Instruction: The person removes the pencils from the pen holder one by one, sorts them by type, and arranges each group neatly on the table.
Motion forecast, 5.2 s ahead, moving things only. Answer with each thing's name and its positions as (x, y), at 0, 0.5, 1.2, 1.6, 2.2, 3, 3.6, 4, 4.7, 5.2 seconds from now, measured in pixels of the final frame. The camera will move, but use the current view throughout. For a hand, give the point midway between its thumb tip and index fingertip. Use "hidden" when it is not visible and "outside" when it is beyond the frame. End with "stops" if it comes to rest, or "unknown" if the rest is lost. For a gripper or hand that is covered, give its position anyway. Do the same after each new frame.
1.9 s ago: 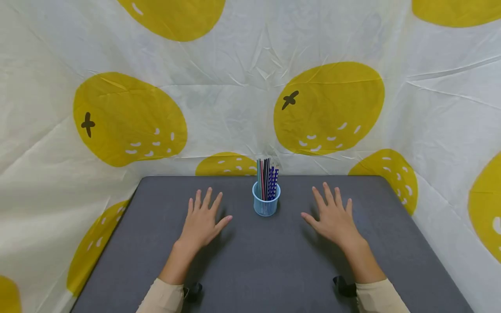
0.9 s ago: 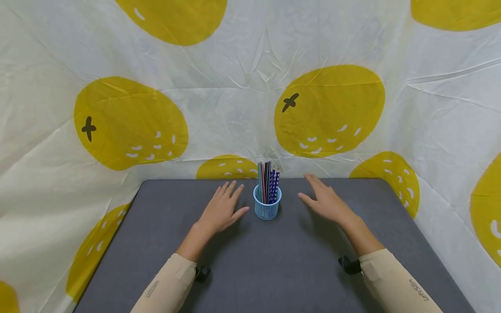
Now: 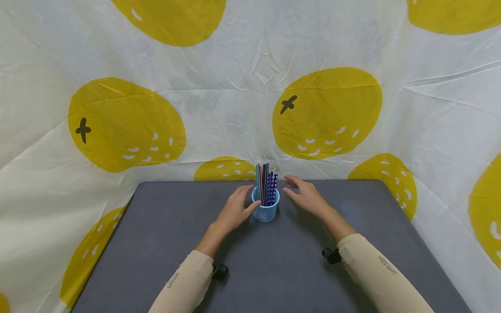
dark blue dotted pencil: (274, 190) (274, 190) (274, 191) (275, 188) (283, 175) (302, 181) (298, 208) (294, 215) (291, 220) (291, 220)
right hand: (290, 183) (285, 180) (282, 180) (283, 178) (293, 158) (310, 163) (303, 191) (299, 199) (294, 204) (294, 204)

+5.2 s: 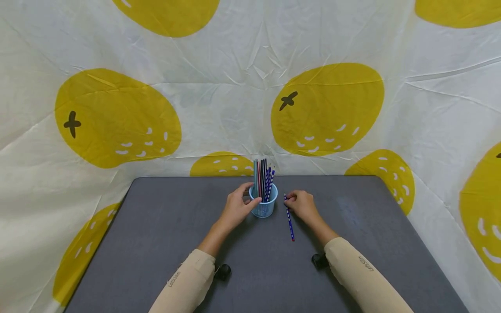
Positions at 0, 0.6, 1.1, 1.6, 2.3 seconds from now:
dark blue dotted pencil: (271, 186) (271, 186) (271, 186) (270, 185) (278, 174)
right hand: (291, 202) (292, 190) (280, 176) (277, 176) (287, 159)

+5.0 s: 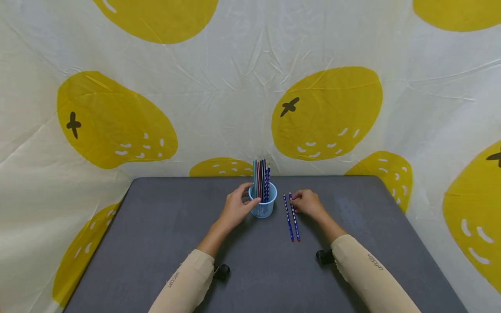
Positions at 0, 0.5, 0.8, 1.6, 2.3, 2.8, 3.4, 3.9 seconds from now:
right hand: (296, 203) (297, 203) (297, 204) (297, 202) (288, 181) (275, 175) (274, 175) (281, 167)

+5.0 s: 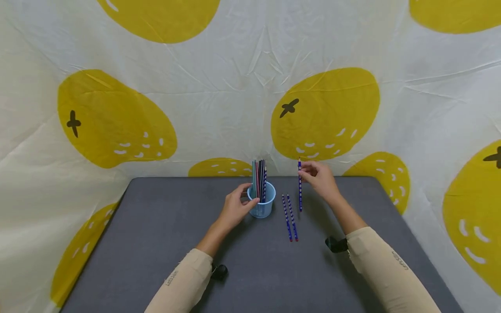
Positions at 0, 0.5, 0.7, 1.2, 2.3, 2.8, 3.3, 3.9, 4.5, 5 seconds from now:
dark blue dotted pencil: (300, 185) (302, 207) (301, 213) (300, 216) stops
right hand: (305, 170) (305, 191) (303, 197) (302, 201) (300, 203) (301, 203) (297, 186) (272, 175) (271, 175) (280, 163)

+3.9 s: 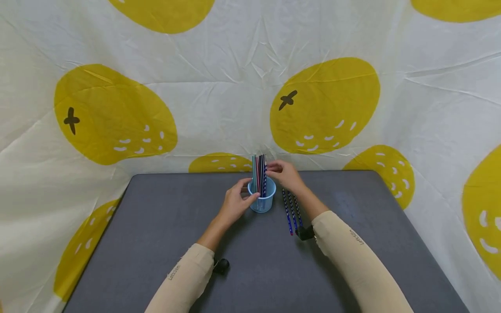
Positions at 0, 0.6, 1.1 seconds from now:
dark blue dotted pencil: (265, 181) (265, 181) (272, 173)
right hand: (271, 169) (271, 169) (279, 157)

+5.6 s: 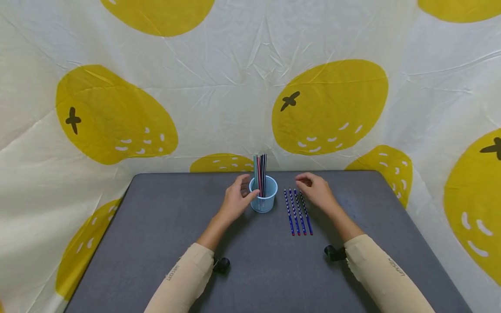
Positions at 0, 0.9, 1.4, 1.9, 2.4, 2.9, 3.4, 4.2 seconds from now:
teal pencil: (255, 176) (255, 176) (255, 176) (256, 178) (256, 178) (254, 179) (254, 179) (241, 165)
left hand: (259, 184) (258, 162) (260, 164) (260, 165) (260, 167) (259, 168) (259, 164) (246, 142)
right hand: (302, 181) (278, 184) (277, 185) stops

